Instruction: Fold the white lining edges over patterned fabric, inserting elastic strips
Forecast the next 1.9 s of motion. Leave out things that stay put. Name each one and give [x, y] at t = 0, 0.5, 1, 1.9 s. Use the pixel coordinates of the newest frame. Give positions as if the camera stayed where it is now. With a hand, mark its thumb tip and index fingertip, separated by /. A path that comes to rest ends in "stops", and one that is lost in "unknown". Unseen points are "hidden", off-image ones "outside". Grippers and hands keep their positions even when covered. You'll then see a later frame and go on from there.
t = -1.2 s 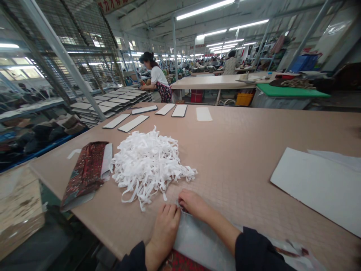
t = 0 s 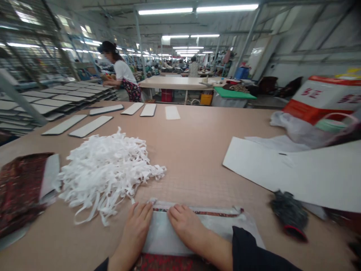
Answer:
red patterned fabric with white lining: [195, 241] [192, 240] [206, 241] [212, 240]
left hand: [147, 216]/[157, 209] [158, 211]/[161, 208] [172, 213]/[173, 203] [239, 218]/[245, 215]
right hand: [173, 221]/[171, 219] [234, 218]/[229, 218] [247, 217]/[239, 212] [251, 216]/[244, 211]

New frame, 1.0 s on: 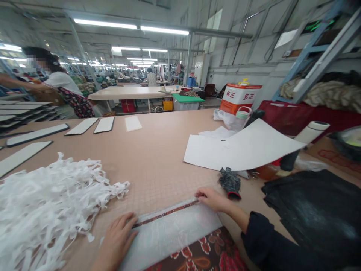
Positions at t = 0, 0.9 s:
left hand: [137, 231]/[138, 219] [195, 205]/[199, 200]

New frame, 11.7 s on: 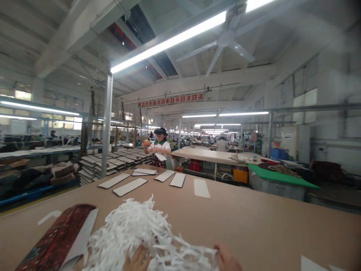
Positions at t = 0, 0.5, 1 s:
small bunch of white elastic strips: [196, 257] [217, 253] [242, 246]

